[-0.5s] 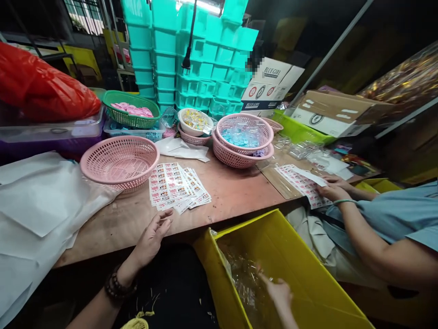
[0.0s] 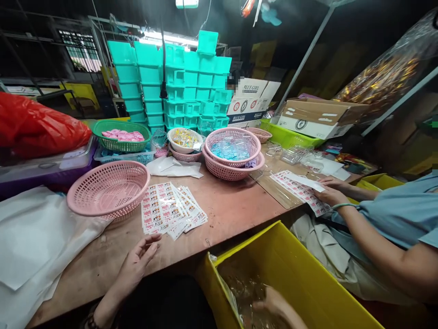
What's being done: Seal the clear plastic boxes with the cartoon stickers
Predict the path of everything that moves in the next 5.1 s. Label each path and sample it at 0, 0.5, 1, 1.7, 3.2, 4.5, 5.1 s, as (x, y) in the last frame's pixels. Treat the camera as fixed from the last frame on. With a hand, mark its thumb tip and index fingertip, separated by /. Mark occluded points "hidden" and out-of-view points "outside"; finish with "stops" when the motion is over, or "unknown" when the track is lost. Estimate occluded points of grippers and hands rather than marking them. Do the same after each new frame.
cartoon sticker sheet: (159, 206) (159, 206) (159, 206) (159, 206) hidden (139, 299) (137, 283)
clear plastic box: hidden hidden hidden (163, 207) (144, 229) stops
clear plastic box: hidden hidden hidden (153, 209) (120, 234) (118, 229) (118, 229)
left hand: (156, 242)/(159, 236) (153, 233)/(156, 231) (142, 227)/(146, 227) (151, 211)/(151, 201) (124, 221)/(116, 214) (143, 259)/(145, 265) (148, 243)/(148, 249)
right hand: (255, 275)/(258, 271) (224, 152)/(230, 135) (229, 149)/(232, 132) (171, 215)/(166, 195) unknown

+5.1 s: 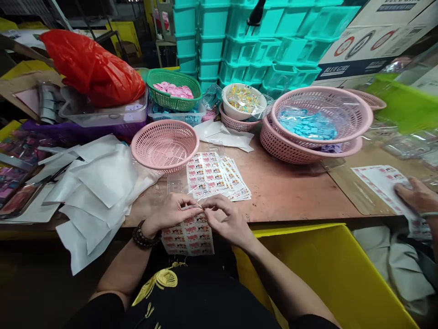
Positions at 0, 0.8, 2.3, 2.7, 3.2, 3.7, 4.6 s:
cartoon sticker sheet: (188, 233) (181, 232) (165, 235) (172, 253) (201, 237) (191, 228) (190, 228)
clear plastic box: (193, 193) (193, 193) (193, 193) (205, 188) (206, 190) (203, 191) (201, 191)
cartoon sticker: hidden hidden (222, 163) (250, 158) (259, 170) (207, 192) (206, 192)
left hand: (200, 208)/(198, 212) (199, 208)/(197, 217) (163, 223)/(167, 228) (186, 207)/(207, 220) (191, 191)/(214, 197) (195, 199)/(205, 188) (195, 199)/(203, 188)
right hand: (204, 209)/(199, 208) (203, 218)/(191, 222) (209, 181)/(218, 164) (220, 183)/(243, 168) (226, 196)/(255, 183) (217, 190)/(220, 193) (212, 187)/(216, 188)

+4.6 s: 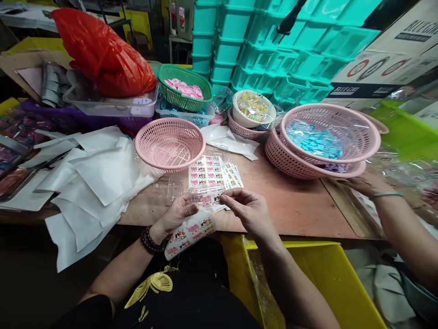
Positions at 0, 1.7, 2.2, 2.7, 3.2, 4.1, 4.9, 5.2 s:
cartoon sticker sheet: (190, 234) (194, 243) (196, 222) (202, 220) (200, 227) (155, 260) (172, 243) (178, 235)
clear plastic box: (174, 189) (174, 189) (174, 189) (174, 189) (174, 189) (179, 189) (202, 186) (199, 187)
cartoon sticker: hidden hidden hidden hidden hidden (200, 167) (206, 186) (203, 188)
left hand: (199, 206)/(206, 194) (208, 220)/(198, 216) (200, 219)/(198, 216) (202, 213)/(200, 213) (204, 216)/(201, 204) (170, 199)/(188, 206) unknown
right hand: (219, 195)/(222, 196) (202, 233)/(208, 231) (206, 217)/(211, 223) (210, 214)/(205, 213) (207, 208)/(202, 205) (192, 189)/(187, 178) (215, 184)/(218, 189) (210, 183)/(213, 189)

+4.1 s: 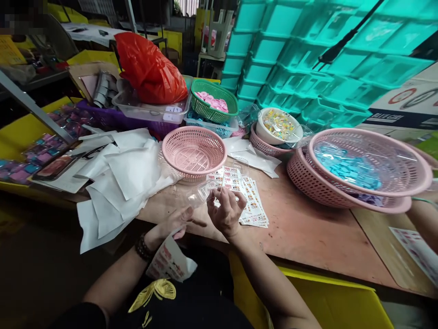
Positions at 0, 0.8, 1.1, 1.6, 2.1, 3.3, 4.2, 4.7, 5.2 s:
cartoon sticker sheet: (171, 260) (190, 246) (198, 240) (197, 244) (204, 254) (228, 236) (221, 228) (213, 241) (201, 240)
clear plastic box: (199, 195) (225, 195) (222, 195) (222, 199) (235, 213) hidden hidden hidden hidden
cartoon sticker: (223, 176) (230, 196) (226, 198) (225, 200) (235, 219) hidden hidden hidden hidden
cartoon sticker: hidden hidden hidden hidden hidden hidden hidden (256, 172) (284, 155)
right hand: (211, 197)/(211, 186) (240, 195)/(240, 201) (234, 194)/(235, 201) (232, 195)/(235, 202) (247, 224)/(246, 204) (238, 227)/(246, 198) (239, 215)/(237, 216) (256, 184)/(262, 170) (257, 174)/(284, 161)

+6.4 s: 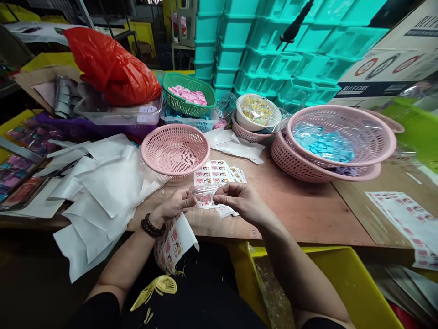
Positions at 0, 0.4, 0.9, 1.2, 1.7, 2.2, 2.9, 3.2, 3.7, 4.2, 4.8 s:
cartoon sticker sheet: (175, 243) (176, 242) (178, 246) (189, 247) (219, 238) (217, 221) (220, 228) (221, 222) (195, 217) (181, 229) (199, 247)
clear plastic box: (205, 195) (205, 195) (207, 194) (289, 215) hidden hidden hidden hidden hidden hidden hidden
clear plastic box: hidden hidden hidden hidden hidden hidden hidden hidden hidden (250, 152) (209, 181)
clear plastic box: hidden hidden hidden hidden hidden hidden hidden hidden hidden (254, 155) (216, 181)
cartoon sticker: (206, 198) (206, 198) (210, 201) (294, 221) hidden hidden hidden hidden hidden hidden hidden
left hand: (199, 199)/(203, 198) (198, 199)/(198, 200) (203, 203)/(206, 191) (214, 202)/(216, 197) (231, 189)/(227, 195) (219, 209)/(219, 190) (223, 203)/(222, 200) (225, 204)/(222, 201) (188, 193)/(184, 206) (217, 188)/(226, 186) (209, 186)/(207, 180)
right hand: (210, 196)/(216, 199) (209, 197)/(216, 199) (208, 201)/(223, 182) (279, 230)/(287, 222) (286, 275)/(293, 275) (228, 216)/(229, 214) (229, 201)/(222, 201) (229, 201)/(227, 201) (366, 120)/(389, 114) (267, 152)/(293, 124) (217, 182)/(232, 172)

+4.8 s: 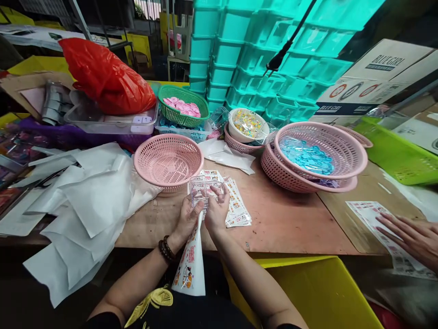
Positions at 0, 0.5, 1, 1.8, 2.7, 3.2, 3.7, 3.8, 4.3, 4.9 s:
cartoon sticker sheet: (191, 263) (177, 264) (161, 266) (168, 268) (171, 266) (201, 250) (226, 237) (228, 236) (212, 228) (209, 243)
clear plastic box: (202, 192) (198, 211) (180, 204) (196, 205) (193, 204) (308, 272) hidden hidden hidden hidden
clear plastic box: (209, 192) (201, 211) (215, 205) hidden hidden (219, 196) hidden hidden hidden hidden
right hand: (210, 193)/(224, 183) (203, 220)/(200, 216) (223, 190)/(237, 172) (203, 207)/(209, 209) (199, 208)/(206, 200) (287, 273)/(310, 266) (290, 291)/(295, 282) (293, 280)/(294, 270) (217, 223)/(217, 224) (224, 224)/(219, 223)

